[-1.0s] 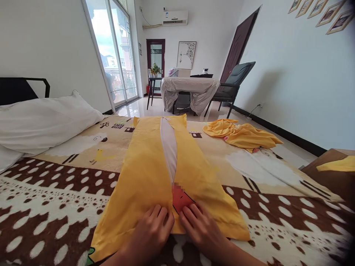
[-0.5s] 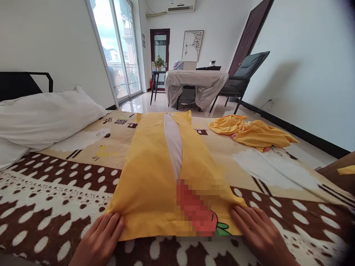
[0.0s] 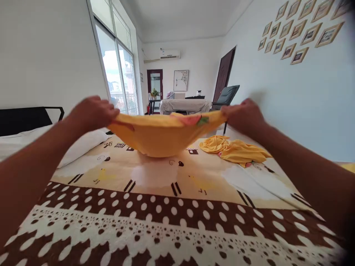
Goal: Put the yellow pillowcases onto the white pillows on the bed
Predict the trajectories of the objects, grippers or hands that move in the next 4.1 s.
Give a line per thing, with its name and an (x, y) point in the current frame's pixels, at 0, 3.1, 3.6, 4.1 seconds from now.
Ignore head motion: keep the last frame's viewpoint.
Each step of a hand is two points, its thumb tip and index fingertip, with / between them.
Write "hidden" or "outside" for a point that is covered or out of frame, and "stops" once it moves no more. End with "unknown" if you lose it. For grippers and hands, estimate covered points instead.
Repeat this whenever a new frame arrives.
pillow in yellow carrot-print pillowcase: (164, 134) (148, 177) (165, 172) (159, 171)
right hand: (223, 122)/(223, 128) (220, 167)/(219, 178) (226, 181)/(223, 188) unknown

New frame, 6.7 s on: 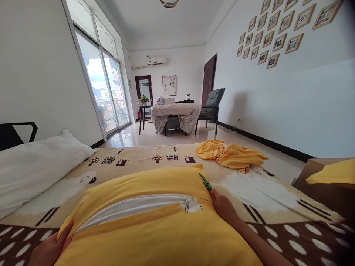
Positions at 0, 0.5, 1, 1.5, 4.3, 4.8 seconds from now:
right hand: (210, 193)/(210, 197) (184, 154)/(182, 154) (188, 175)/(189, 172) (175, 205)/(173, 183) (193, 185)/(186, 179) (198, 181)/(193, 180)

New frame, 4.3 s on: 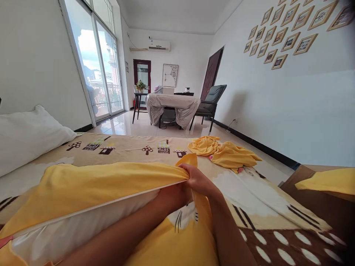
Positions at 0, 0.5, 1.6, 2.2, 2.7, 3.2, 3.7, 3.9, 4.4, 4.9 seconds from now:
left hand: (184, 189)/(189, 182) (185, 188)/(189, 180) (178, 174)/(183, 170) (182, 194)/(188, 193) (183, 196)/(191, 200) (186, 202)/(186, 208) (185, 198)/(189, 199) (182, 194)/(188, 191) (177, 192)/(188, 178) (178, 192)/(190, 178)
right hand: (182, 183)/(175, 175) (189, 178)/(183, 176) (189, 177)/(182, 172) (192, 178)/(186, 171) (192, 178)/(187, 174) (187, 177)/(184, 176) (187, 177)/(182, 175) (187, 177)/(182, 174) (192, 179)/(184, 174) (187, 178)/(182, 175)

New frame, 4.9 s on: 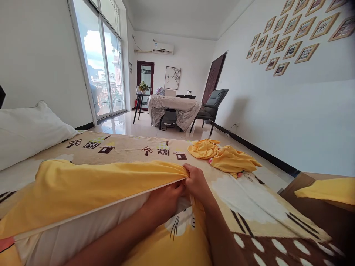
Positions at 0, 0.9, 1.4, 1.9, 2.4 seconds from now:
left hand: (177, 194)/(189, 180) (175, 194)/(183, 191) (185, 203)/(185, 206) (186, 195)/(189, 201) (177, 187)/(187, 184)

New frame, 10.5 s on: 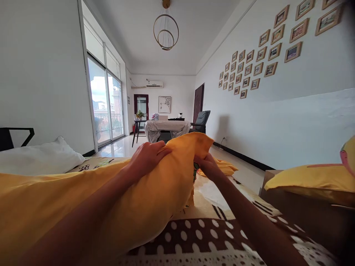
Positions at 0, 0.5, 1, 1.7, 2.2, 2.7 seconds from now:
pillow in yellow carrot-print pillowcase: (122, 203) (118, 204) (119, 193) (120, 198) (126, 191) (125, 192)
left hand: (171, 149)/(160, 158) (138, 172)/(128, 167) unknown
right hand: (192, 155)/(189, 155) (191, 149)/(191, 156) (191, 140)/(193, 148) (178, 183)/(171, 181) (174, 179)/(170, 177) (175, 177)/(172, 179)

